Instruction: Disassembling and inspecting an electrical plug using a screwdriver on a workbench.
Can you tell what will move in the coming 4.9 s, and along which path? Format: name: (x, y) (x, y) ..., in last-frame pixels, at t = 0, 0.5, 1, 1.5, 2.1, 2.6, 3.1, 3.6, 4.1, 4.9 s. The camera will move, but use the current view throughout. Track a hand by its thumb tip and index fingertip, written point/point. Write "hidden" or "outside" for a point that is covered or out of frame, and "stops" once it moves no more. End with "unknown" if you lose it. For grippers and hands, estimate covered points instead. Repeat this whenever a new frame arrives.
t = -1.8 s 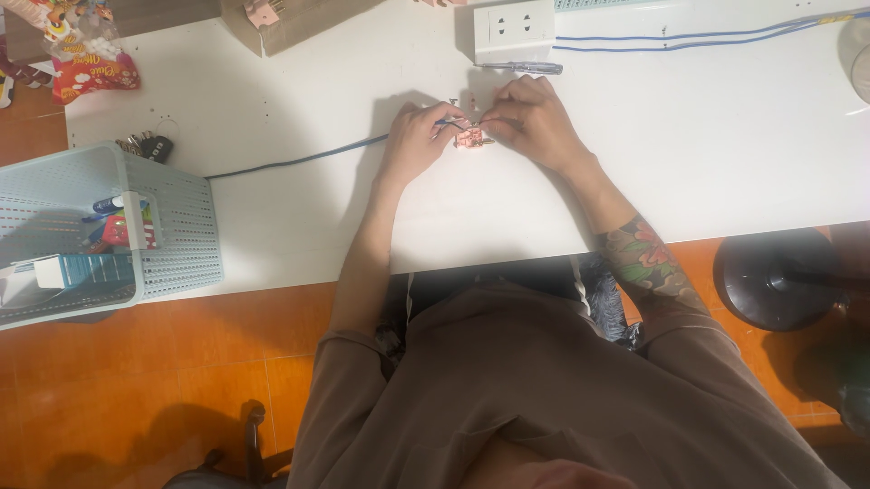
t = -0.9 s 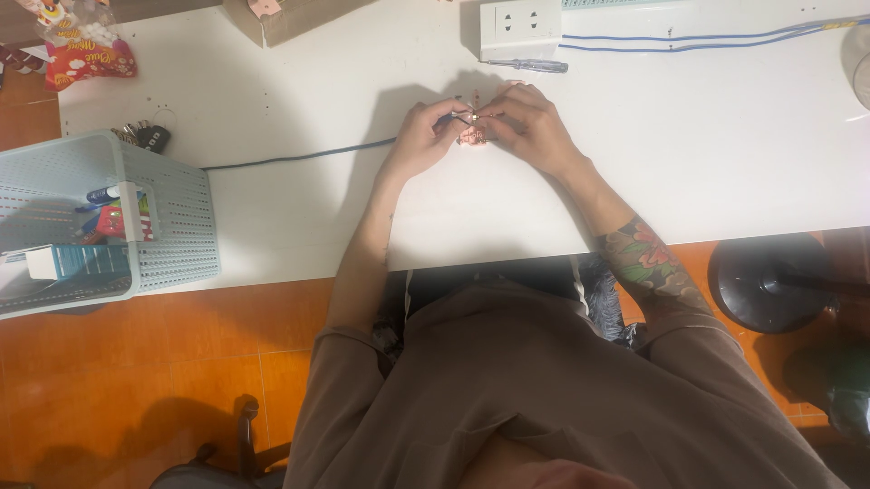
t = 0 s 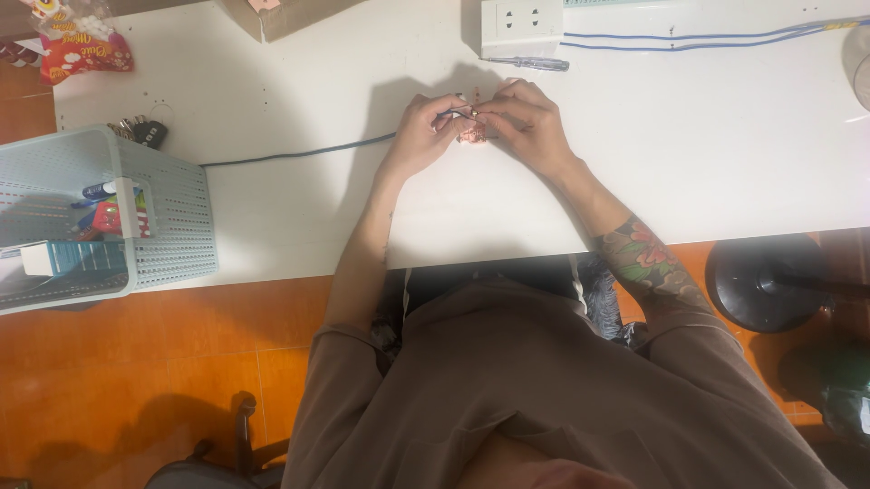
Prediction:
small metal plug pin: (480, 113) (482, 111) (483, 113) (496, 97) (496, 99) (493, 104) (486, 113) (485, 120) stops
left hand: (473, 119)/(470, 119) (468, 112)/(472, 121) (468, 112)/(468, 126) (459, 115)/(447, 115) (455, 107)/(457, 121) (457, 109)/(454, 126) (458, 112)/(454, 130) (477, 135)/(468, 129) (470, 143)/(475, 123) (470, 137)/(475, 123)
right hand: (482, 114)/(476, 109) (484, 114)/(477, 110) (482, 115)/(476, 110) (494, 99)/(492, 95) (495, 100)/(494, 99) (489, 104)/(487, 102) (486, 110)/(484, 108) (478, 126)/(480, 119) (481, 127)/(482, 124) (482, 122)/(487, 122)

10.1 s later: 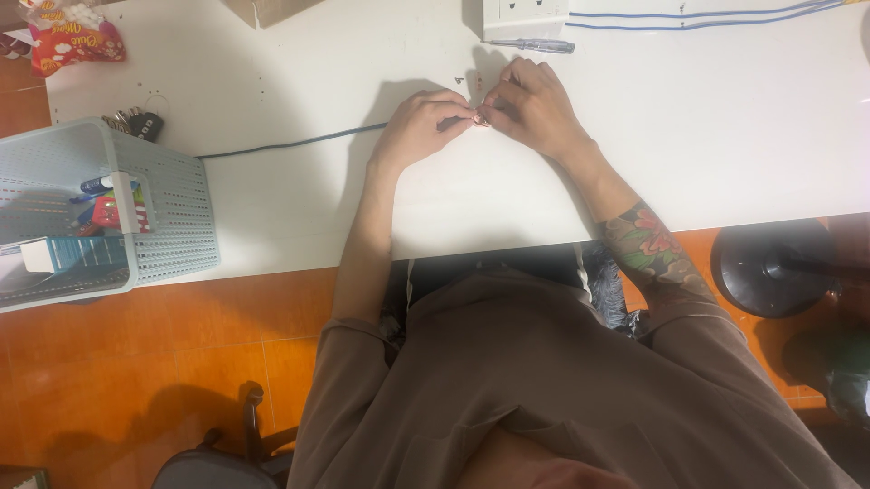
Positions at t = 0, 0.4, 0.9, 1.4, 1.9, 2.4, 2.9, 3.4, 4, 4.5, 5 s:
right hand: (481, 109)/(488, 102) (482, 109)/(487, 106) (482, 106)/(492, 105) (482, 106)/(492, 107) (494, 121)/(497, 112) (496, 122)/(497, 112) (491, 118)/(494, 112) stops

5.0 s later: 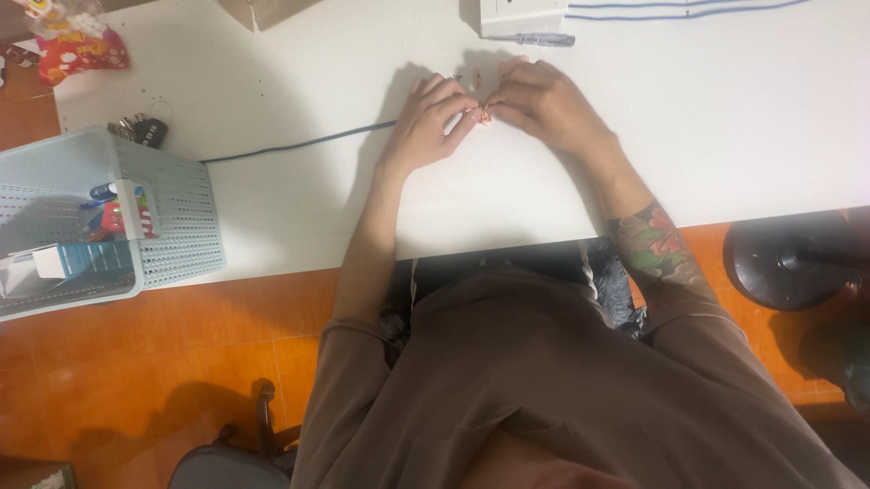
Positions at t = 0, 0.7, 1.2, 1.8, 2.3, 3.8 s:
right hand: (489, 112)/(489, 103) (491, 125)/(487, 120) (491, 124)/(491, 119) (494, 124)/(489, 120) (493, 122)/(490, 121) (482, 118)/(490, 109)

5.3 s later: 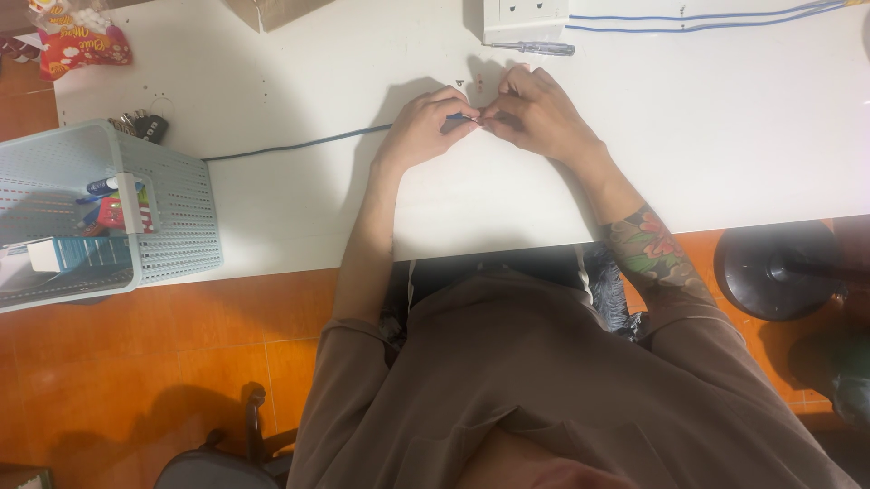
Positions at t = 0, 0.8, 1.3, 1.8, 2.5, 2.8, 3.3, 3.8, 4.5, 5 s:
clear-handled screwdriver: (534, 46) (534, 46) (534, 46) (534, 46) (532, 56) (523, 53) (549, 36) (520, 64) stops
left hand: (474, 124)/(477, 120) (473, 124)/(477, 119) (476, 127)/(479, 110) (482, 93)/(481, 75) (489, 128)/(491, 115) (490, 130)/(487, 119) stops
right hand: (482, 124)/(486, 114) (482, 122)/(485, 113) (481, 122)/(488, 99) (548, 65)/(560, 41) (539, 64)/(545, 53) (534, 65)/(539, 54) (545, 45)/(547, 40) (526, 72)/(534, 28) stops

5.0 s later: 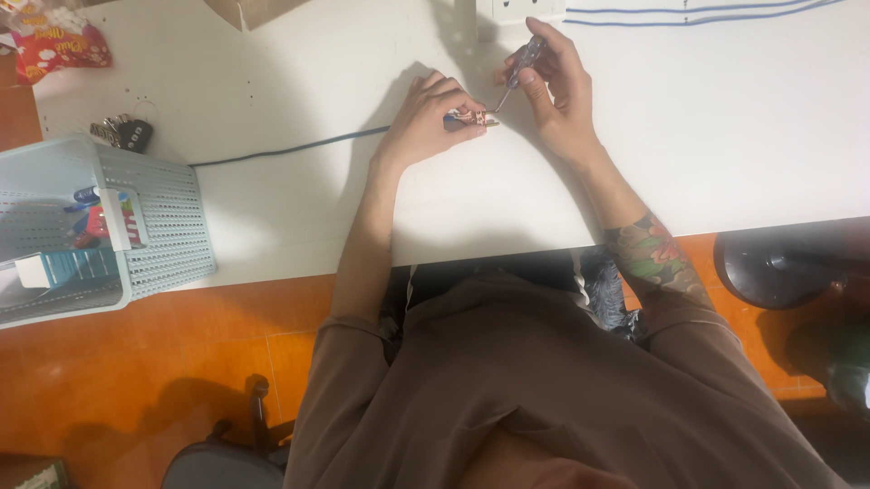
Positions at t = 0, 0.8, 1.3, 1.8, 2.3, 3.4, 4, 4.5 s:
clear-handled screwdriver: (519, 71) (516, 75) (518, 74) (517, 75) (515, 75) (505, 84) (494, 103) (495, 103)
right hand: (525, 72)/(531, 25) (515, 75)/(525, 31) (515, 72)/(528, 28) (516, 73)/(526, 30) (512, 75)/(524, 34) (511, 80)/(505, 77) (492, 104)/(489, 77) (496, 102)/(489, 82)

